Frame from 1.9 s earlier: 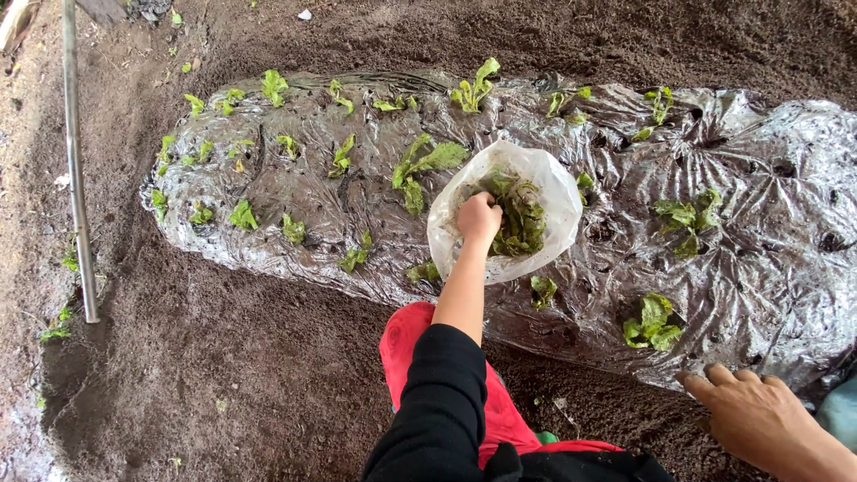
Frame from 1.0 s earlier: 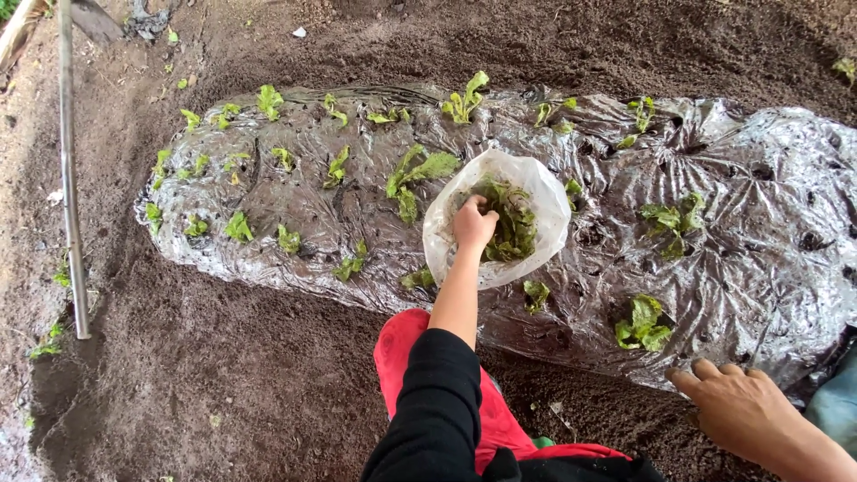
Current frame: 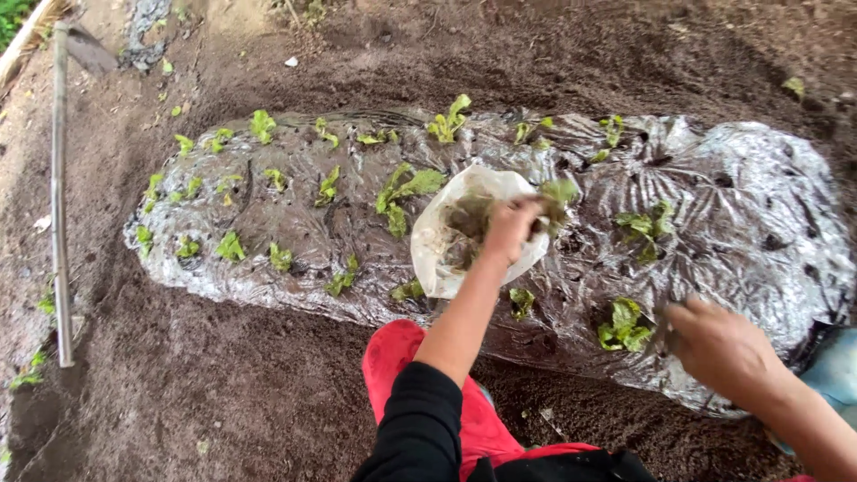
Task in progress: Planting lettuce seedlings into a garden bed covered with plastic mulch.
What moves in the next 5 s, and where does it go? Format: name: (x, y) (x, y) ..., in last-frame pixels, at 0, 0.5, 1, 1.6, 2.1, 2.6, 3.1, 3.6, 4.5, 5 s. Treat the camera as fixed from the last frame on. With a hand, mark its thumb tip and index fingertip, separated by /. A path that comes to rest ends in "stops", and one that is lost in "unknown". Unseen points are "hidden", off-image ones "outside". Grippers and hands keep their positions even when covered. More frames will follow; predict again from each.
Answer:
small lettuce seedling: (554, 199) (656, 285) (680, 311) (715, 299) (715, 299) (710, 303) (727, 307) (714, 303) stops
left hand: (540, 205)/(549, 205) (644, 298)/(643, 296) (668, 315)/(669, 313) (726, 334)/(731, 347) (712, 305)/(698, 297) (716, 319)/(708, 317) (740, 325)/(718, 326) (723, 320)/(710, 317) stops
right hand: (668, 334)/(662, 320) (690, 325)/(662, 287) (702, 339)/(687, 334) (744, 314)/(721, 299) (743, 330)/(724, 307) (774, 324)/(786, 320) (730, 326)/(751, 325) (729, 326)/(750, 323) (732, 329)/(746, 325) (728, 325)/(757, 325)

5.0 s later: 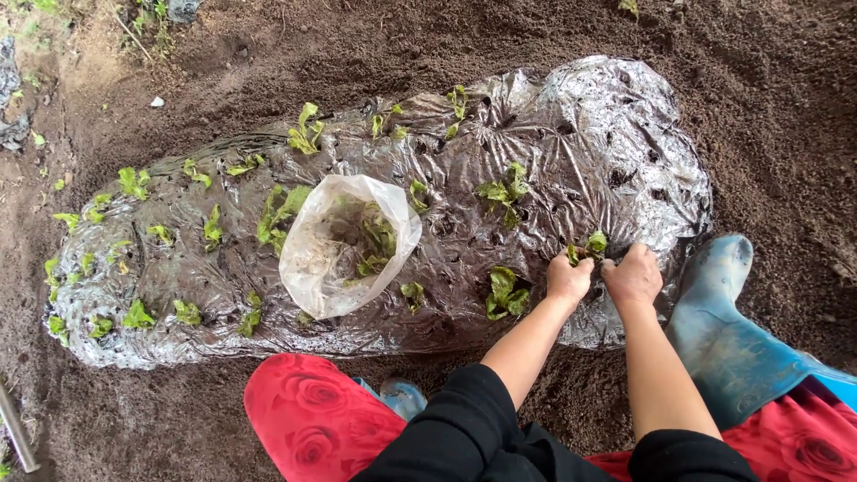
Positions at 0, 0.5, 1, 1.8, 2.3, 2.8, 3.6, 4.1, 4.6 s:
small lettuce seedling: (588, 248) (589, 246) (591, 245) (589, 245) (602, 246) (598, 248) (602, 252) (605, 253) (609, 247)
left hand: (591, 260)/(586, 256) (594, 263)/(588, 257) (595, 261)/(587, 257) (590, 260)/(585, 256) (603, 261)/(595, 258) (598, 268)/(595, 263) (600, 276)/(596, 264) (602, 289)/(593, 264) (553, 365)/(562, 331)
right hand: (607, 263)/(632, 256) (620, 261)/(631, 258) (624, 270)/(620, 262) (611, 267)/(609, 263) (615, 269)/(612, 254) (611, 264)/(613, 254) (607, 267)/(608, 258) (607, 268)/(609, 257) (616, 256)/(619, 252)

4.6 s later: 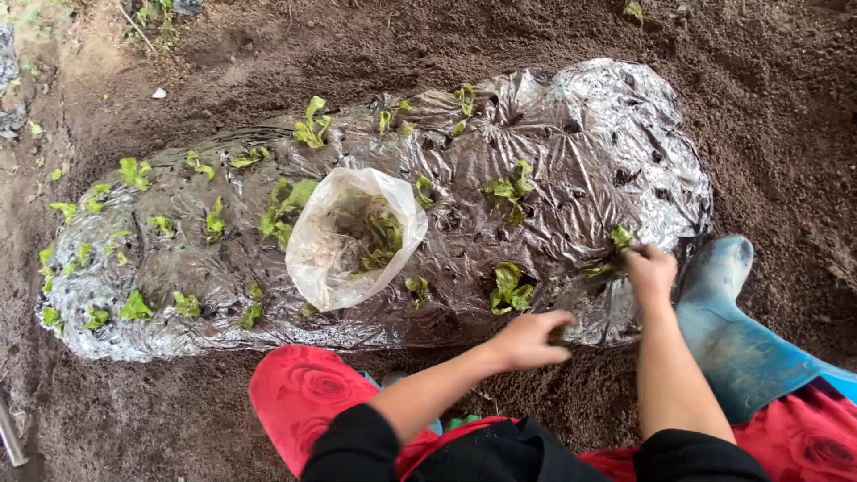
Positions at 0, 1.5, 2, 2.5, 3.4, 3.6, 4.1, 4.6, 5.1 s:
leafy lettuce seedling: hidden hidden hidden (363, 248) (524, 234) (547, 221) (569, 149) (579, 147) (593, 161)
left hand: (568, 357)/(576, 324) (366, 294)/(378, 290) (376, 276)/(374, 284) (357, 269)/(354, 262) (519, 271)/(526, 266) (541, 255)/(548, 248) (576, 176)/(579, 169) (596, 162)/(594, 172) (613, 171)/(599, 181)
right hand: (625, 253)/(627, 250) (543, 356)/(531, 324) (548, 365)/(534, 325) (550, 348)/(537, 321) (551, 268)/(534, 251) (579, 245)/(560, 227) (612, 185)/(594, 165) (686, 144)/(676, 131) (626, 186)/(631, 170)

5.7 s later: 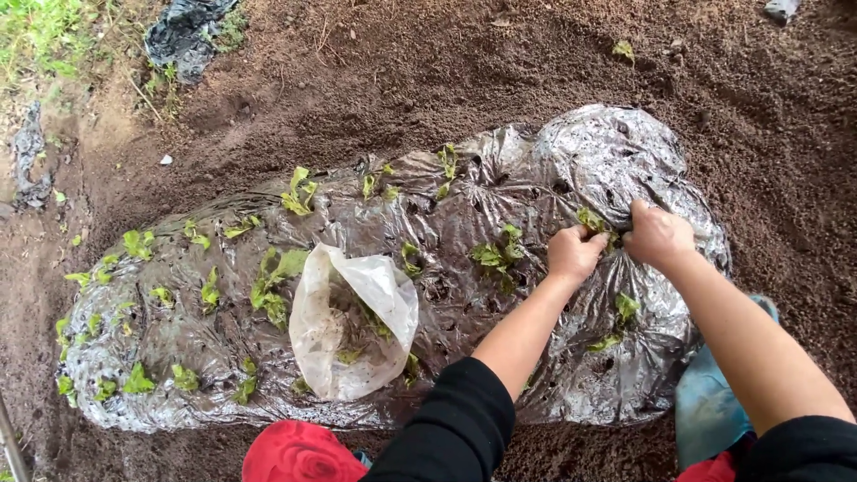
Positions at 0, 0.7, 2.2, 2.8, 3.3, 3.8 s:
left hand: (612, 240)/(604, 245) (601, 245)/(602, 245) (614, 250)/(614, 250) (603, 245)/(605, 243) (466, 352)/(484, 336) (312, 348)/(320, 339)
right hand: (626, 238)/(637, 227) (628, 252)/(619, 236) (642, 248)/(634, 244) (629, 256)/(627, 248) (664, 232)/(662, 218) (550, 368)/(537, 335)

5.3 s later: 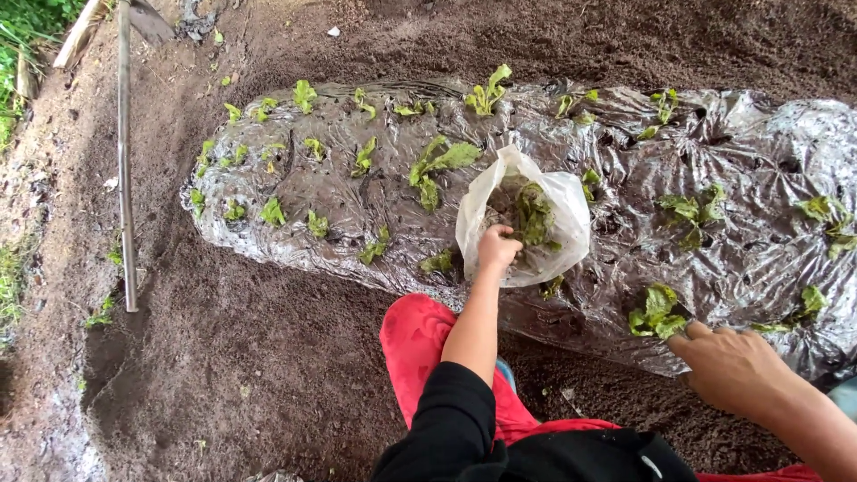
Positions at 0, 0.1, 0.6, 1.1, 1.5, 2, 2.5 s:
left hand: (518, 249)/(513, 233) (519, 245)/(514, 233) (504, 236)/(507, 217) (531, 225)/(534, 207) (512, 222)/(520, 218) (526, 210)/(529, 204) (525, 203)/(526, 202)
right hand: (702, 367)/(686, 358) (701, 369)/(684, 358) (703, 366)/(683, 354) (708, 366)/(684, 357) (707, 361)/(684, 356) (698, 366)/(681, 356) (679, 343)/(663, 327)

